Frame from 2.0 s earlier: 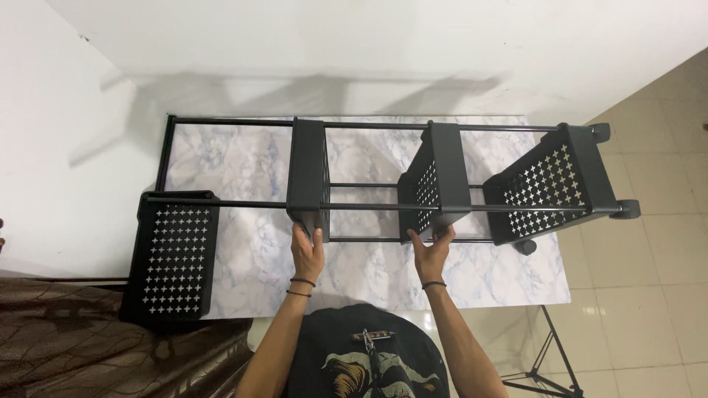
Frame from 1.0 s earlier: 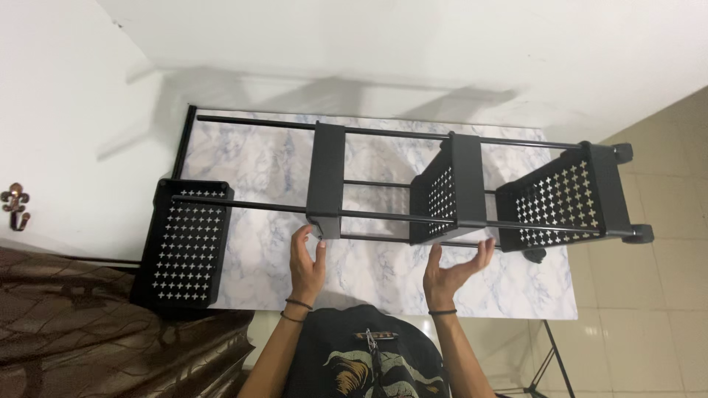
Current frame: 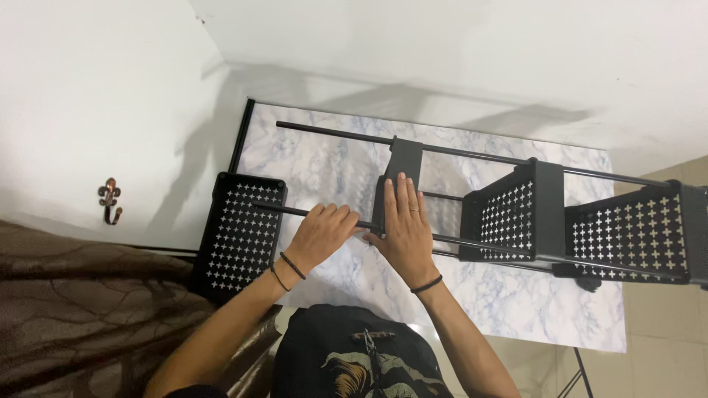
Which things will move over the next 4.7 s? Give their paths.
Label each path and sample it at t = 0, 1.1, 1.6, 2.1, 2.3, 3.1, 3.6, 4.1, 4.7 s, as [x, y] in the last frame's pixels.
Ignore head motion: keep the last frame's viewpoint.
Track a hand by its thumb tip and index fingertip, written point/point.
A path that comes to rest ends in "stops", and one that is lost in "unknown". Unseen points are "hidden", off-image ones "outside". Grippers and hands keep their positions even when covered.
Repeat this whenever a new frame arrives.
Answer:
left hand: [359, 230]/[347, 221] [371, 231]/[350, 223] [378, 222]/[347, 220] [353, 228]/[348, 215] [352, 231]/[350, 220] [355, 237]/[335, 238] [356, 232]/[347, 219] [362, 228]/[330, 232] [355, 226]/[340, 218]
right hand: [365, 239]/[388, 182] [369, 234]/[397, 178] [365, 236]/[399, 179] [382, 208]/[394, 179] stops

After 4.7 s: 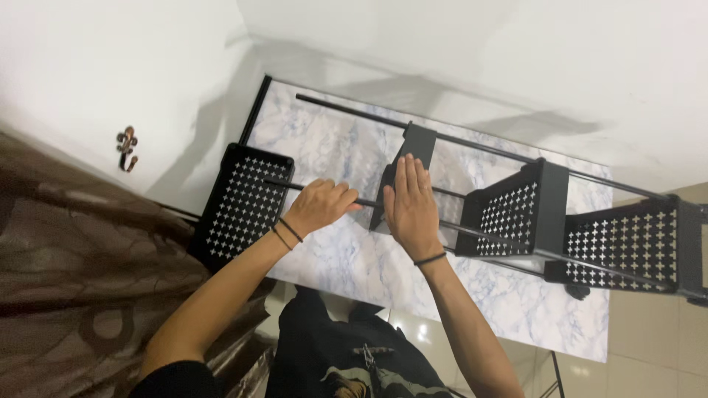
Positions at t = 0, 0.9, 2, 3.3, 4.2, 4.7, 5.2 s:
short black rod: [322, 192] [326, 193] [318, 191] [319, 191] [318, 190] [298, 189] [305, 207]
left hand: [361, 207]/[346, 197] [369, 208]/[346, 207] [364, 199]/[338, 204] [352, 207]/[331, 197] [355, 206]/[336, 203] [327, 202]/[308, 195] [334, 215]/[315, 210]
right hand: [386, 190]/[402, 161] [392, 192]/[404, 166] [382, 196]/[399, 167] [373, 228]/[393, 168] [374, 227]/[396, 168] [373, 227]/[395, 167] [362, 226]/[373, 183]

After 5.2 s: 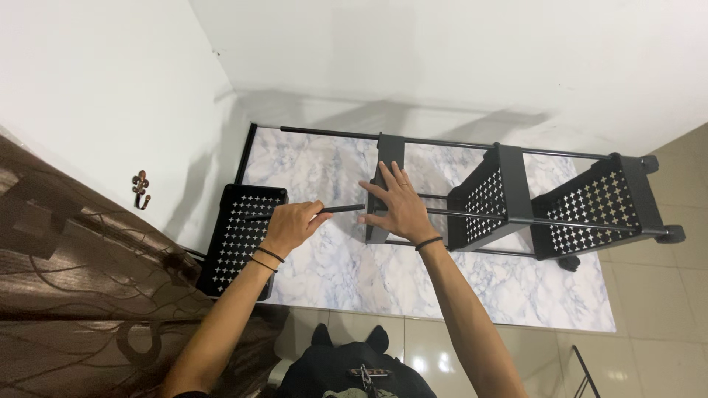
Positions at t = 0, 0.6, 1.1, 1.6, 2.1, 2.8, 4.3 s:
short black rod: [305, 212] [315, 223] [303, 224] [259, 199] [267, 164] [259, 142] [249, 146]
left hand: [331, 216]/[314, 215] [333, 223]/[325, 215] [292, 240]/[292, 233] [273, 216]/[277, 213] [269, 193]/[275, 189] [226, 184]/[228, 172] [237, 184]/[237, 177]
right hand: [357, 222]/[362, 182] [369, 209]/[368, 203] [365, 200]/[367, 186] [278, 221]/[278, 215] [272, 199]/[274, 193] [258, 168]/[263, 161] [258, 164]/[259, 158]

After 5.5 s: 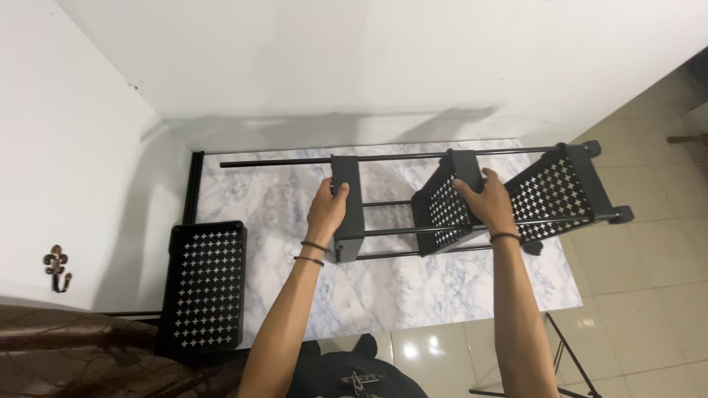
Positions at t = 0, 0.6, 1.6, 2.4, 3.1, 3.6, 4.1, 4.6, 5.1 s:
black wheeled basket rack: [456, 202] [457, 205] [459, 216] [454, 223] [443, 216] [439, 212] [437, 208] [437, 203] [437, 199]
short black rod: [275, 163] [279, 163] [262, 198] [258, 239] [263, 264] [267, 274] [272, 270] [274, 259] [276, 263]
left hand: [345, 187]/[336, 183] [340, 185]/[341, 181] [330, 229]/[325, 216] [332, 257]/[329, 247] [330, 271]/[329, 270] [334, 276]/[332, 275] [334, 272]/[333, 272] [333, 263]/[331, 260] [334, 265]/[333, 260]
right hand: [454, 182]/[486, 169] [454, 186]/[480, 179] [453, 226]/[484, 210] [447, 255]/[473, 234] [433, 267]/[457, 253] [431, 269]/[451, 255] [430, 265]/[449, 250] stops

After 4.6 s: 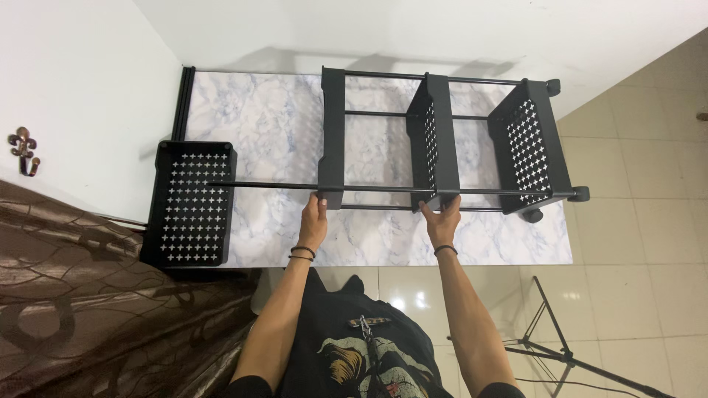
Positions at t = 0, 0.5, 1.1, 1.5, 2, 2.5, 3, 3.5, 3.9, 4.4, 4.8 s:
left hand: [323, 198]/[323, 196] [325, 201]/[324, 197] [292, 219]/[286, 205] [306, 194]/[303, 187] [320, 194]/[305, 203] [318, 202]/[306, 196] [322, 191]/[302, 198] [318, 202]/[305, 198] [321, 191]/[300, 201] [317, 202]/[304, 197] [288, 201]/[283, 190]
right hand: [420, 203]/[442, 192] [419, 204]/[441, 193] [364, 225]/[380, 203] [317, 206]/[320, 150] [318, 203]/[320, 153] stops

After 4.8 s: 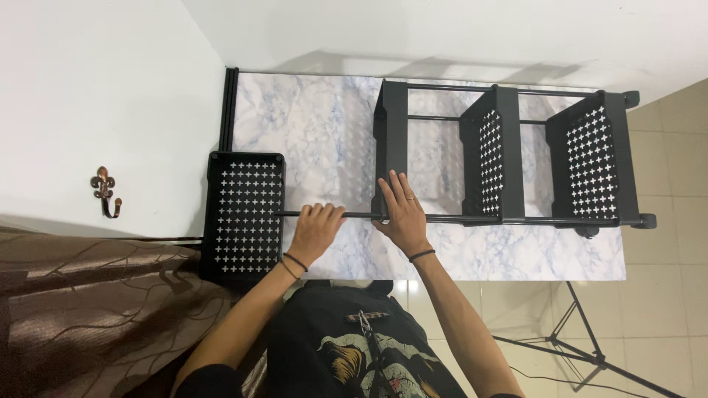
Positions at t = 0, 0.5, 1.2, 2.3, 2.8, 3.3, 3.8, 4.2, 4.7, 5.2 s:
short black rod: [325, 214] [323, 214] [323, 214] [322, 214] [323, 213] [321, 215] [316, 215] [313, 212] [323, 198] [314, 165]
left hand: [346, 221]/[341, 209] [344, 215]/[324, 223] [341, 220]/[325, 216] [341, 221]/[324, 220] [343, 213]/[317, 222] [337, 222]/[321, 219] [323, 222]/[306, 219] [326, 219]/[310, 217] [319, 204]/[315, 196] [311, 197]/[307, 177]
right hand: [375, 223]/[380, 179] [374, 225]/[379, 180] [374, 224]/[379, 179] [375, 224]/[380, 180] [375, 223]/[381, 179] [374, 224]/[380, 180] [368, 228]/[376, 185] [361, 212]/[366, 213] [366, 178]/[368, 179] [313, 176]/[316, 173]

